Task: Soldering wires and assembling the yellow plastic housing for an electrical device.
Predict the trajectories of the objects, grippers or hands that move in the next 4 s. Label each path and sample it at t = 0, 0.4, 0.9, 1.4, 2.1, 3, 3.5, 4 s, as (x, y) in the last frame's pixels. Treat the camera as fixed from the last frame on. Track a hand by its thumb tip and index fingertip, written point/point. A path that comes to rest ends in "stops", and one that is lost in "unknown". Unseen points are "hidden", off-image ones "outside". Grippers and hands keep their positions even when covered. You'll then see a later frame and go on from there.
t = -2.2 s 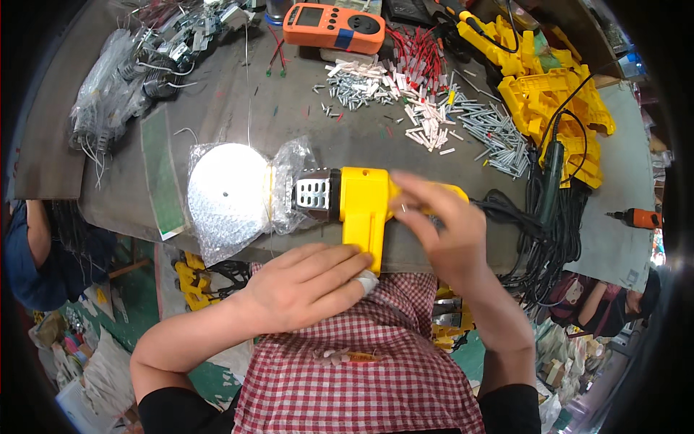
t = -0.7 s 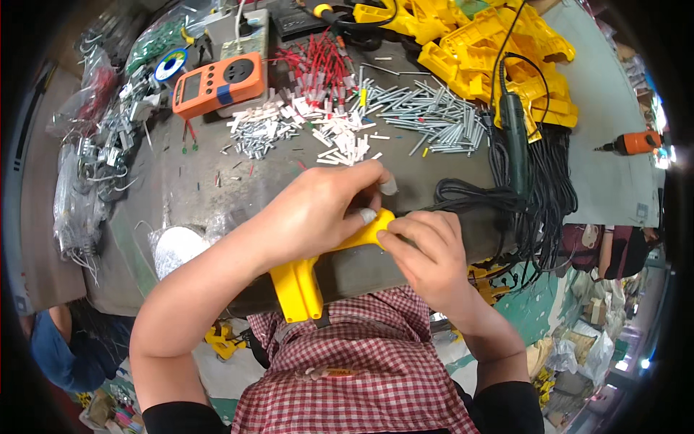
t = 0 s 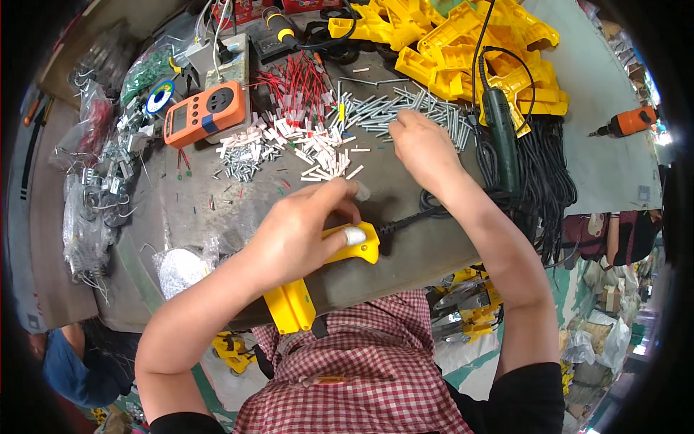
dark green electric screwdriver: (501, 136) (501, 136) (501, 136) (501, 136) (501, 136) (501, 136) (572, 131) (637, 183)
long silver screw: hidden hidden (357, 131) (292, 221) hidden hidden hidden hidden
long silver screw: hidden hidden (361, 132) (335, 286) (302, 274) hidden hidden hidden
left hand: (351, 233)/(353, 194) (331, 198)/(334, 180) (340, 200)/(364, 183) (276, 218)/(293, 200) (293, 257)/(300, 234) (320, 284)/(328, 232) (328, 279)/(342, 236) (348, 276)/(359, 235)
right hand: (403, 140)/(398, 134) (400, 128)/(394, 121) (367, 145)/(356, 145) (347, 298)/(346, 286) (326, 285)/(315, 271) (455, 178)/(465, 156) (562, 138)/(566, 112) unknown

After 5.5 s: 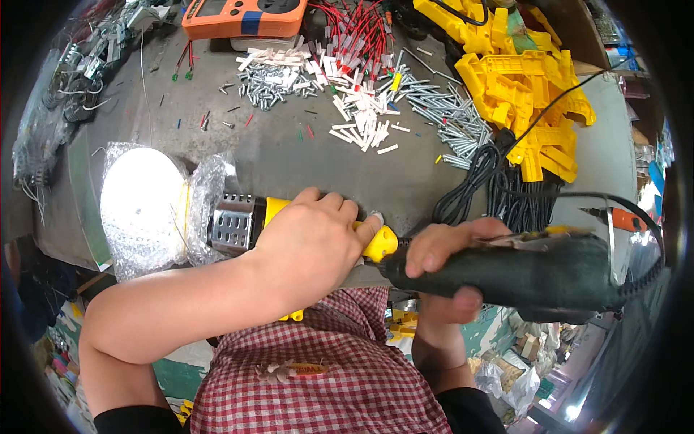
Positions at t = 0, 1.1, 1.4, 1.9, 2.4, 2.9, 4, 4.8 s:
yellow heating tool with wrapped metal disc and cord: (286, 228) (348, 200) (348, 197) (345, 213) (333, 208) (330, 210) (319, 240) (325, 239)
dark green electric screwdriver: (504, 273) (500, 407) (430, 403) (443, 418) outside outside (470, 271) (449, 260)
long silver screw: hidden hidden hidden hidden (370, 215) hidden (332, 260) (346, 258)
left hand: (349, 256)/(367, 219) (401, 224)/(411, 186) (401, 213)/(411, 179) (308, 239)/(371, 196) (292, 235)/(344, 199) (305, 238)/(352, 206) (270, 266)/(295, 168) (276, 266)/(313, 198)
right hand: (473, 332)/(483, 200) (479, 390)/(558, 264) (449, 391)/(432, 337) (420, 424)/(453, 349) outside/(400, 356) outside/(376, 378) (522, 271)/(510, 239) (496, 260)/(488, 231)

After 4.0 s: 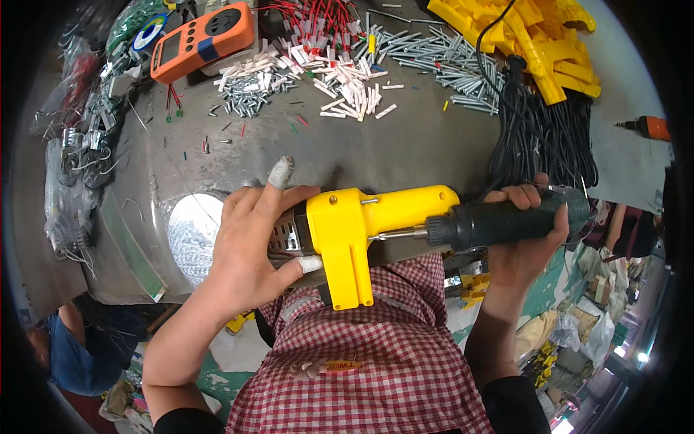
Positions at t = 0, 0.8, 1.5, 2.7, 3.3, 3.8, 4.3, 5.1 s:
dark green electric screwdriver: (504, 220) (484, 212) (488, 217) (503, 192) (487, 186) (489, 194) (499, 185) (489, 179)
long silver screw: (374, 239) (389, 234) hidden hidden hidden hidden hidden hidden
left hand: (301, 259)/(291, 161) (308, 257)/(317, 184) (306, 260)/(310, 177) (296, 266)/(306, 181) (295, 268)/(304, 183) (305, 269)/(304, 188) (303, 269)/(305, 190) (297, 264)/(315, 185)
right hand: (565, 209)/(545, 175) (536, 201)/(520, 171) (544, 208)/(526, 173) (563, 175)/(540, 138) (543, 161)/(512, 130) (551, 166)/(523, 132) (557, 161)/(531, 129) (544, 155)/(518, 131)

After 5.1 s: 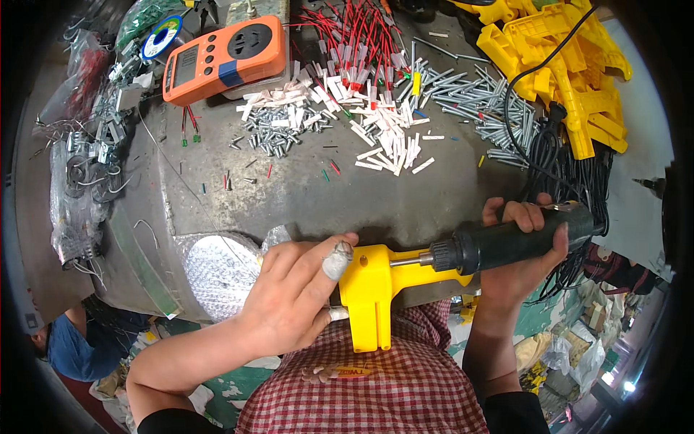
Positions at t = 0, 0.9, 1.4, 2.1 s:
dark green electric screwdriver: (512, 241) (484, 407) (473, 319) (596, 180)
left hand: (319, 305)/(348, 244) (349, 297)/(389, 275) (338, 295)/(364, 276) (299, 280)/(313, 232)
right hand: (568, 228)/(548, 199) (385, 384)/(435, 299) (350, 319)/(363, 276) (568, 182)/(570, 154)

